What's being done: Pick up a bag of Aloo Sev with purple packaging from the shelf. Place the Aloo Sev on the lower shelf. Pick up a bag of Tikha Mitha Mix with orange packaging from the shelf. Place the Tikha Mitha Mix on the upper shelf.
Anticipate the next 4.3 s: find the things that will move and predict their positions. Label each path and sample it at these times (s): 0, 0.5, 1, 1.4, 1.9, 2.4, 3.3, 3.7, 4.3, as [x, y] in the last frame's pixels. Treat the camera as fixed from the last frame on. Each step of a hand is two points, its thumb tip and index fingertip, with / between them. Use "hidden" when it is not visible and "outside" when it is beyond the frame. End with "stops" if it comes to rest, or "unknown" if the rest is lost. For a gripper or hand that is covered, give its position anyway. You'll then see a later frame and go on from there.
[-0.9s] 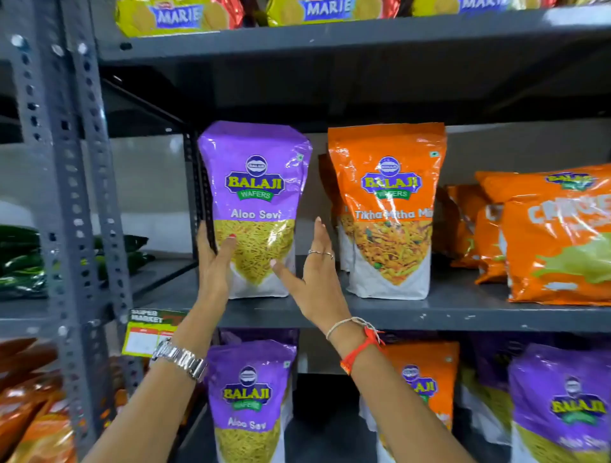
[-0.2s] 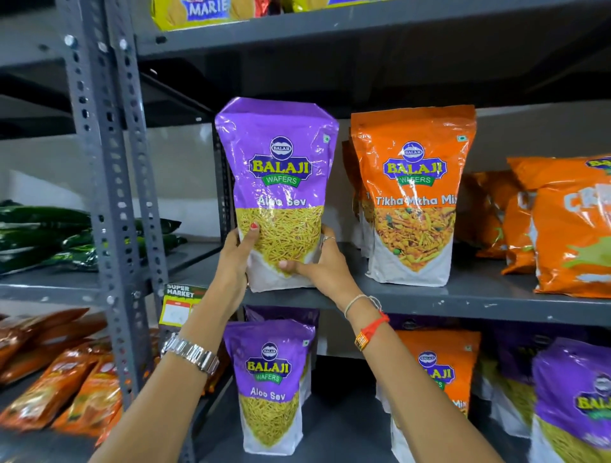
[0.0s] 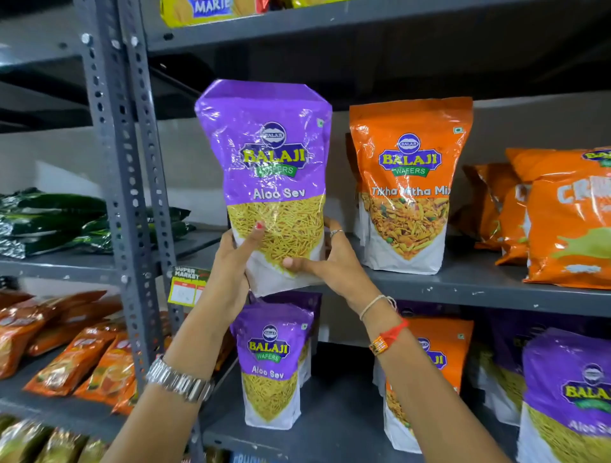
purple Aloo Sev bag: [271, 189] [273, 328] [325, 388] [339, 372] [335, 381] stops
orange Tikha Mitha Mix bag: [428, 380] [428, 380] [428, 380] [428, 380] [428, 380] [421, 375] [375, 295] [304, 192] [273, 185]
left hand: [266, 227]/[265, 223] [294, 419]/[259, 367] outside/[308, 428] [348, 430]/[312, 395] [409, 441]/[384, 408] [405, 403]/[401, 389] [346, 324]/[351, 318] [279, 206]/[279, 211] [254, 197]/[252, 206]
right hand: [277, 262]/[308, 220] [309, 424]/[319, 357] outside/[349, 408] [348, 433]/[361, 391] [421, 421]/[464, 406] [429, 432]/[452, 407] [383, 373]/[416, 330] [313, 248]/[345, 222] [272, 225]/[303, 207]

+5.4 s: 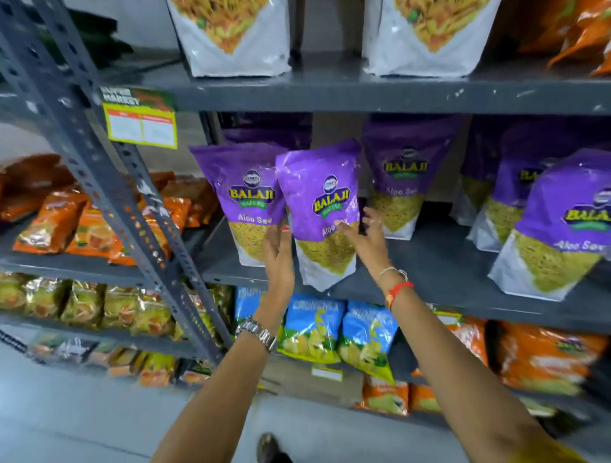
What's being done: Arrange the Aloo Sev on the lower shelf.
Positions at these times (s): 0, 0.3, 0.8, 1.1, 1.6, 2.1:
purple Aloo Sev bag: [325, 215] [325, 212] [381, 200] [408, 211] [407, 213] [414, 210]
left hand: [288, 231]/[283, 223] [309, 249]/[295, 247] [348, 226]/[348, 225] [373, 234]/[372, 234] [377, 240]/[369, 229] [402, 237]/[368, 225]
right hand: [329, 225]/[355, 213] [333, 240]/[344, 229] [376, 226]/[394, 223] [400, 234]/[419, 238] [402, 275]/[426, 255] [430, 261]/[453, 249]

